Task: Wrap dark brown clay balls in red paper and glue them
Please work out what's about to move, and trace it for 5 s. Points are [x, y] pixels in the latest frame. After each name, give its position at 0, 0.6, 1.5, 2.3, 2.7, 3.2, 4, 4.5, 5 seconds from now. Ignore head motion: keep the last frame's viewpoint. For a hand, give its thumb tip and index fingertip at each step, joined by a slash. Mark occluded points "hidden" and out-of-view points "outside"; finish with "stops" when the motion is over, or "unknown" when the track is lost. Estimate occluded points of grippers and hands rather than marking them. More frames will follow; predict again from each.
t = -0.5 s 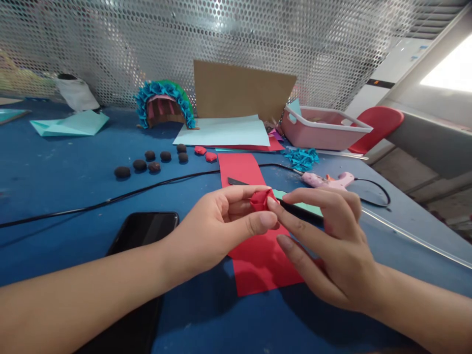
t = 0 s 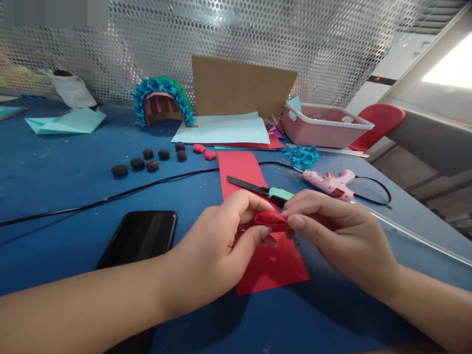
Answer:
red paper-wrapped clay ball: [271, 220] [275, 231] [276, 234] [273, 221] [272, 223] [267, 211] [248, 192] [249, 199] [251, 191]
pink hot glue gun: [330, 184] [330, 184] [330, 184] [330, 184] [330, 184] [328, 184] [350, 227] [343, 229] [359, 235]
left hand: [274, 229]/[276, 223] [277, 240]/[297, 224] [281, 227]/[283, 227] [289, 242]/[286, 210] [289, 252]/[280, 211] [280, 227]/[271, 202] [256, 207]/[257, 180] [255, 209]/[262, 189] [260, 203]/[255, 180]
right hand: [283, 219]/[287, 230] [290, 230]/[284, 236] [286, 227]/[285, 237] [292, 230]/[286, 231] [303, 226]/[287, 228] [343, 184]/[323, 175] [321, 225]/[314, 220] [326, 223]/[319, 221] [332, 225]/[322, 219]

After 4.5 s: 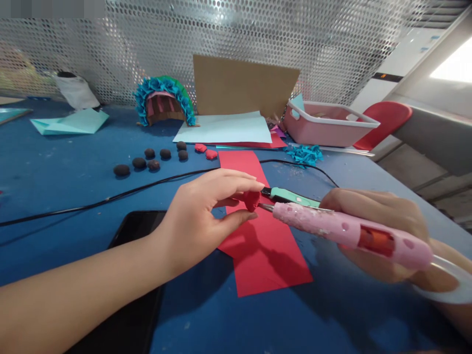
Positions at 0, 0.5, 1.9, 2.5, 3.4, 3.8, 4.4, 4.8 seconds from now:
red paper-wrapped clay ball: [251, 200] [253, 191] [255, 192] [257, 195] [252, 188] [251, 182] [259, 196] [259, 199]
pink hot glue gun: [350, 231] [368, 238] [373, 254] [371, 255] [367, 249] [373, 249] [380, 247] [371, 247]
left hand: [258, 211]/[265, 190] [263, 204]/[257, 180] [267, 211]/[259, 184] [272, 210]/[265, 185] [260, 193]/[261, 178] [257, 183]/[258, 172] [270, 210]/[262, 187] [271, 221]/[260, 192]
right hand: [332, 225]/[324, 223] [339, 227]/[328, 221] [345, 223]/[328, 219] [341, 226]/[327, 225] [335, 228]/[321, 217] [340, 227]/[330, 218] [347, 236]/[337, 221] [347, 228]/[341, 227]

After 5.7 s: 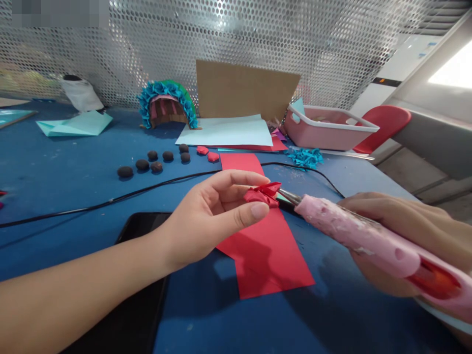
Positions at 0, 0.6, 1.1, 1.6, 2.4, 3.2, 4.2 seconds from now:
red paper-wrapped clay ball: [263, 196] [264, 196] [260, 196] [270, 208] [277, 222] [286, 230] [288, 240]
pink hot glue gun: [380, 246] [371, 243] [345, 190] [353, 183] stops
left hand: [271, 209]/[270, 187] [276, 209]/[276, 189] [269, 204]/[268, 192] [279, 213]/[277, 203] [293, 232]/[290, 218] [299, 238]/[288, 208] [289, 238]/[286, 222]
right hand: [355, 239]/[336, 220] [350, 222]/[344, 223] [371, 180]/[345, 180] [330, 190]/[319, 183] [309, 228]/[292, 232] [301, 234]/[297, 233] [304, 240]/[295, 238]

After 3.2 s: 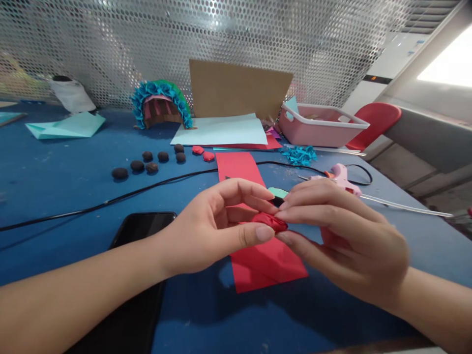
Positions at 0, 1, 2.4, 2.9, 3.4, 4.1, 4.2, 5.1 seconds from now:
red paper-wrapped clay ball: [270, 223] [273, 233] [273, 219] [205, 125] [198, 140] hidden hidden [198, 142]
mint green utility knife: [277, 195] [277, 195] [277, 195] [297, 192] [307, 185] [342, 190] stops
small red paper square: [245, 242] [245, 242] [245, 242] [245, 242] [245, 242] [252, 238] [252, 239] [262, 219]
left hand: [280, 230]/[273, 204] [272, 231]/[271, 217] [280, 233]/[276, 211] [209, 125]/[205, 120] [202, 133]/[198, 140] [206, 133]/[210, 128] [237, 151]/[237, 149] [199, 137]/[196, 130]
right hand: [284, 227]/[280, 226] [288, 233]/[279, 231] [285, 227]/[278, 219] [303, 200]/[298, 195] [312, 192]/[320, 202] [277, 229]/[276, 230] [276, 232]/[276, 231] [285, 214]/[276, 188]

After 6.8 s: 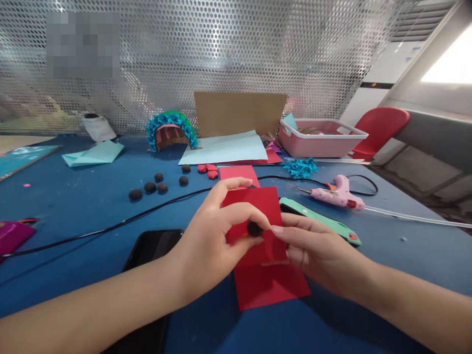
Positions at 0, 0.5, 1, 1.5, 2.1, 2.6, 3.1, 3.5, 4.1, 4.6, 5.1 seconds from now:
small red paper square: [257, 224] [266, 229] [263, 232] [268, 238] [262, 232] [269, 241] [267, 239] [267, 236] [262, 233] [261, 232] [258, 233]
dark brown clay ball: [255, 228] [266, 232] [262, 235] [264, 233] [263, 231] [266, 240] [268, 236] [270, 235] [265, 235] [261, 231] [256, 231]
left hand: [256, 233]/[266, 231] [265, 247]/[262, 191] [260, 216]/[252, 223] [280, 242]/[273, 219] [276, 238]/[273, 214] [285, 253]/[279, 223] [273, 230]/[275, 221] [284, 240]/[278, 220] [273, 231]/[265, 216] [277, 242]/[275, 221] [273, 237]/[273, 221]
right hand: [270, 229]/[254, 220] [265, 240]/[254, 226] [267, 236]/[252, 221] [269, 228]/[259, 221] [272, 225]/[278, 231] [270, 234]/[258, 228] [267, 241]/[257, 233] [273, 230]/[261, 237] [274, 222]/[271, 241] [274, 222]/[284, 237] [272, 229]/[289, 249]

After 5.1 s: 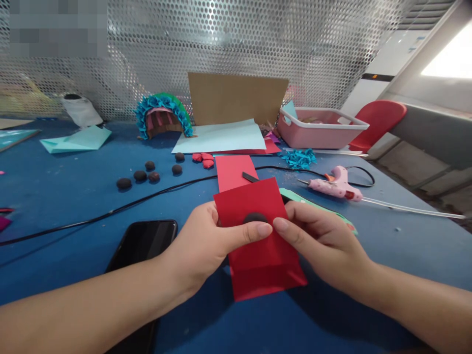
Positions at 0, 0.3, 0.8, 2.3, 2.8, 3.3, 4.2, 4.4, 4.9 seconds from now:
small red paper square: [255, 223] [256, 224] [256, 224] [259, 225] [263, 218] [270, 234] [269, 225] [265, 224] [269, 231]
dark brown clay ball: [255, 221] [259, 226] [259, 224] [260, 231] hidden hidden hidden hidden hidden
left hand: [275, 228]/[274, 210] [269, 219]/[269, 207] [268, 218]/[269, 208] [266, 217]/[272, 222] [283, 239]/[278, 223] [270, 228]/[257, 216] [279, 234]/[287, 221] [280, 238]/[285, 225] [285, 246]/[284, 234]
right hand: [273, 218]/[291, 241] [275, 223]/[284, 250] [275, 223]/[278, 247] [286, 235]/[282, 239] [277, 228]/[296, 229] [290, 241]/[278, 249] [283, 250]/[280, 264] [274, 251]/[274, 257] [265, 244]/[267, 195]

